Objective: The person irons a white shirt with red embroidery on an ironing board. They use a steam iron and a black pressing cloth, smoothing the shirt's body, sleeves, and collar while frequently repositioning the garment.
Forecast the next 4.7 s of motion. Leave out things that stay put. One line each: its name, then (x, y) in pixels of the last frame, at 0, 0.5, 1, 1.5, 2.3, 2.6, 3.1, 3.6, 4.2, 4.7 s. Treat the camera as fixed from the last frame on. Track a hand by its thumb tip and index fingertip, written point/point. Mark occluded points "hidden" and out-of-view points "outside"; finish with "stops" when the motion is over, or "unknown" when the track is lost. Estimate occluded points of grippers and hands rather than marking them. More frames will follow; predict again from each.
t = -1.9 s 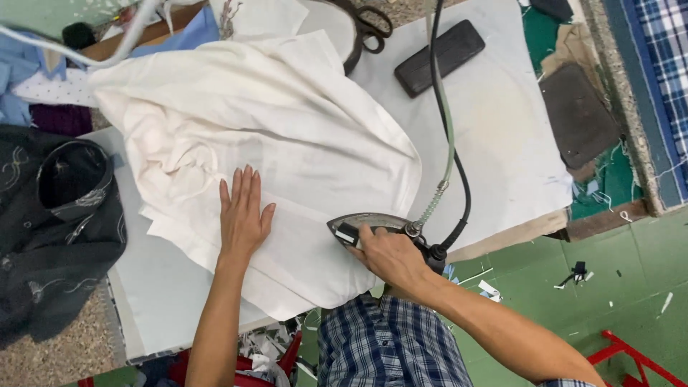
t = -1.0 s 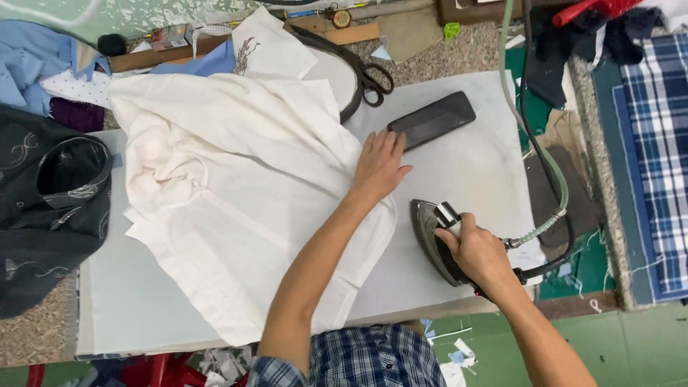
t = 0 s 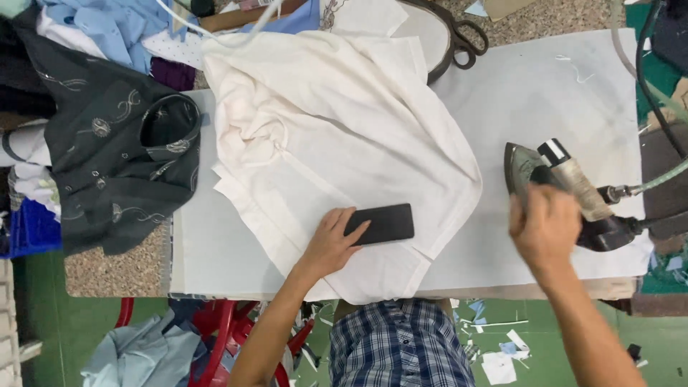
white shirt with red embroidery: (339, 156) (330, 172) (270, 168) (321, 257) (294, 159) (326, 181) stops
black rectangular pressing block: (374, 226) (204, 254) stops
left hand: (359, 248)/(365, 226) (226, 264)/(198, 254) (247, 259)/(234, 252) outside (202, 345)/(206, 342) (300, 325)/(305, 312) (359, 203)/(360, 197) (323, 168)/(308, 156) (336, 164)/(313, 140) (409, 291)/(389, 265)
right hand: (513, 195)/(530, 181) (417, 166)/(422, 164) (305, 300)/(312, 271) unknown

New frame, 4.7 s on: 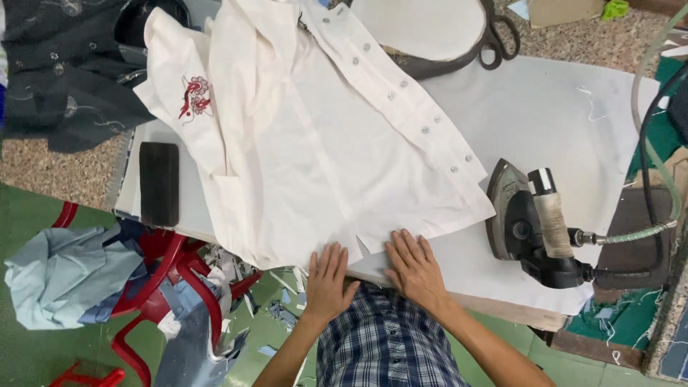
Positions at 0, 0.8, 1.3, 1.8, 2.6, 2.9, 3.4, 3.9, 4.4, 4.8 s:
steam iron: (535, 228) (531, 223) (443, 231) (334, 160) (330, 130) (329, 135) (397, 202) (564, 223) (562, 223) (538, 221)
black rectangular pressing block: (159, 184) (159, 184) (159, 184) (159, 184) (148, 209) (226, 209) (284, 201) (350, 212) (311, 125) (301, 128)
left hand: (360, 276)/(349, 246) (387, 261)/(374, 224) (319, 166)/(309, 131) (289, 118)/(284, 88) (156, 207)/(135, 197) (181, 208)/(226, 181) (283, 200)/(282, 173) (361, 202)/(336, 177) (336, 148)/(328, 120) (417, 318)/(428, 280)
right hand: (381, 271)/(383, 245) (539, 238)/(568, 214) (426, 227)/(458, 208) (296, 133)/(322, 135) (289, 105)/(315, 100) (289, 104)/(313, 110) (350, 184)/(385, 177) (561, 206)/(593, 209) (551, 219)/(609, 200) (517, 205)/(548, 189)

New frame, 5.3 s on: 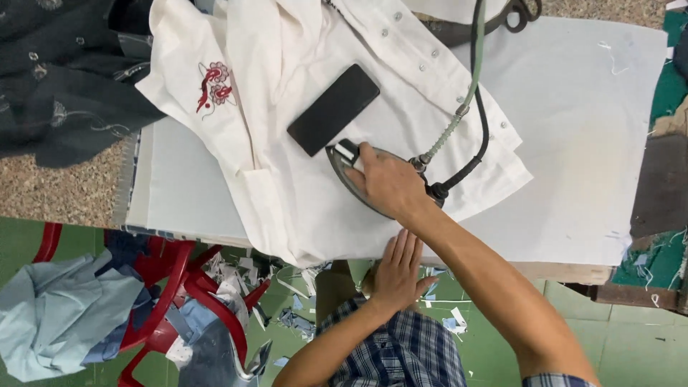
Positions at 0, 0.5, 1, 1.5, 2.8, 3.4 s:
steam iron: (378, 181) (401, 212) (411, 207) (412, 204) (522, 263) (617, 194)
black rectangular pressing block: (333, 110) (333, 110) (333, 110) (333, 110) (371, 176) (531, 109)
left hand: (439, 276)/(419, 235) (415, 307)/(411, 289) (419, 258)/(410, 238) (378, 194)/(374, 152) (373, 189)/(373, 151) (530, 139)/(544, 108)
right hand: (349, 172)/(366, 158) (375, 187)/(395, 191) (383, 192)/(402, 197) (386, 196)/(403, 195) (488, 247)/(501, 247) (605, 165)/(620, 176)

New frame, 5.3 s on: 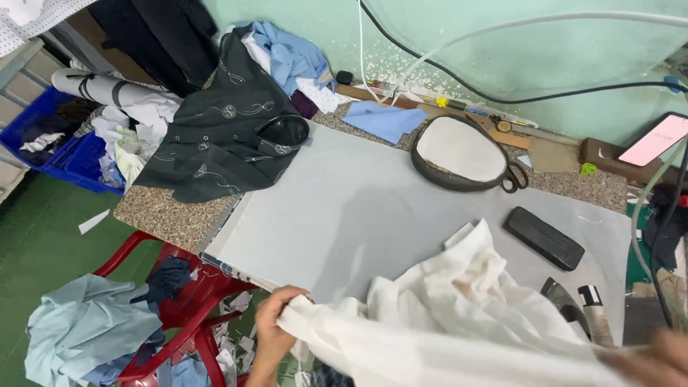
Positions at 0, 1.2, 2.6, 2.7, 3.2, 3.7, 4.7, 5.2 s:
white shirt with red embroidery: (451, 322) (403, 219) (403, 218) (398, 217) stops
steam iron: (575, 314) (575, 314) (575, 314) (575, 314) (575, 314) (575, 314) (575, 314) (558, 323)
black rectangular pressing block: (543, 238) (543, 238) (543, 238) (543, 238) (543, 238) (542, 240) (349, 289) (412, 315)
left hand: (316, 301)/(309, 283) (318, 341)/(331, 322) (402, 351)/(391, 320) (411, 377)/(406, 350) (410, 351)/(397, 320) (429, 349)/(426, 316) (337, 278)/(356, 273) (416, 326)/(417, 294)
right hand: (586, 331)/(578, 301) (514, 264)/(495, 259) (412, 303)/(415, 282) (419, 322)/(423, 298) (429, 336)/(438, 310) (524, 252)/(543, 219) (611, 364)/(617, 353) (547, 299)/(567, 292)

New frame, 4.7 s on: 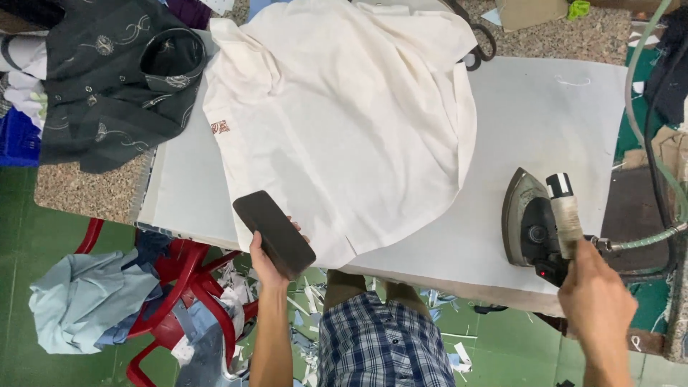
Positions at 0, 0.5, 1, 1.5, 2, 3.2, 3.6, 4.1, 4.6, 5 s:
steam iron: (546, 228) (514, 227) (302, 149) (298, 134) (296, 134) (302, 134) (375, 179) (325, 188) (333, 202) (327, 197)
black rectangular pressing block: (274, 234) (360, 241) (336, 226) (339, 227) (339, 227) (342, 224) (288, 140) (282, 122) stops
left hand: (255, 227)/(283, 214) (366, 251)/(364, 218) (345, 239)/(353, 219) (314, 196)/(294, 179) (315, 202)/(300, 162) (349, 245)/(348, 216) (301, 160)/(297, 135) (286, 133)/(287, 120) (299, 177)/(300, 152) (297, 176)/(298, 150)
right hand: (574, 255)/(582, 241) (495, 204)/(524, 188) (263, 124)/(287, 126) (260, 109)/(288, 115) (260, 113)/(284, 115) (269, 112)/(295, 108) (343, 159)/(375, 154) (300, 171)/(319, 172) (310, 187)/(329, 190) (304, 182)/(325, 182)

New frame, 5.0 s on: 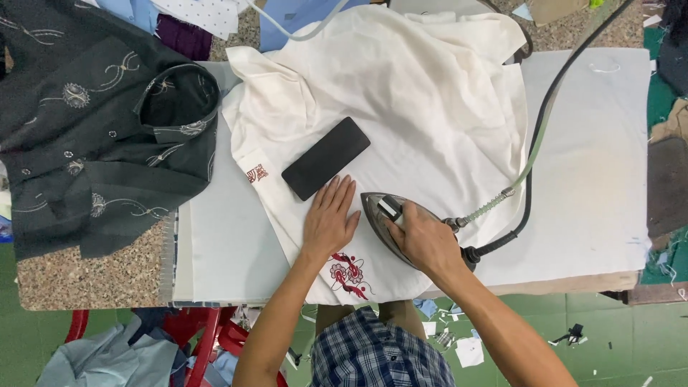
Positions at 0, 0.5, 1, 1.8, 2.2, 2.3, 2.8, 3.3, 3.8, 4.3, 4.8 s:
white shirt with red embroidery: (376, 145) (376, 145) (376, 145) (376, 145) (376, 145) (376, 145) (436, 159) (450, 184) (447, 199) (349, 216) (381, 282)
steam iron: (411, 231) (435, 255) (466, 289) (629, 268) (620, 225) (626, 211) (676, 204) stops
black rectangular pressing block: (326, 158) (326, 158) (337, 160) (572, 210) outside stops
left hand: (361, 211)/(355, 183) (361, 213)/(361, 187) (353, 190)/(348, 162) (521, 228)/(530, 200) (509, 161)/(511, 151) (411, 154)/(409, 145) (430, 248)/(421, 254) (417, 222)/(420, 226) (372, 173)/(376, 179) (480, 175)/(450, 108) outside/(384, 358)
right hand: (388, 222)/(406, 216) (405, 244)/(424, 242) (429, 275)/(446, 273) (612, 245)/(623, 248) (592, 208)/(608, 210) (594, 191)/(612, 190) (534, 182)/(536, 167) (471, 251)/(481, 211) (578, 216)/(595, 196) (582, 171)/(639, 140) (479, 229)/(469, 225)

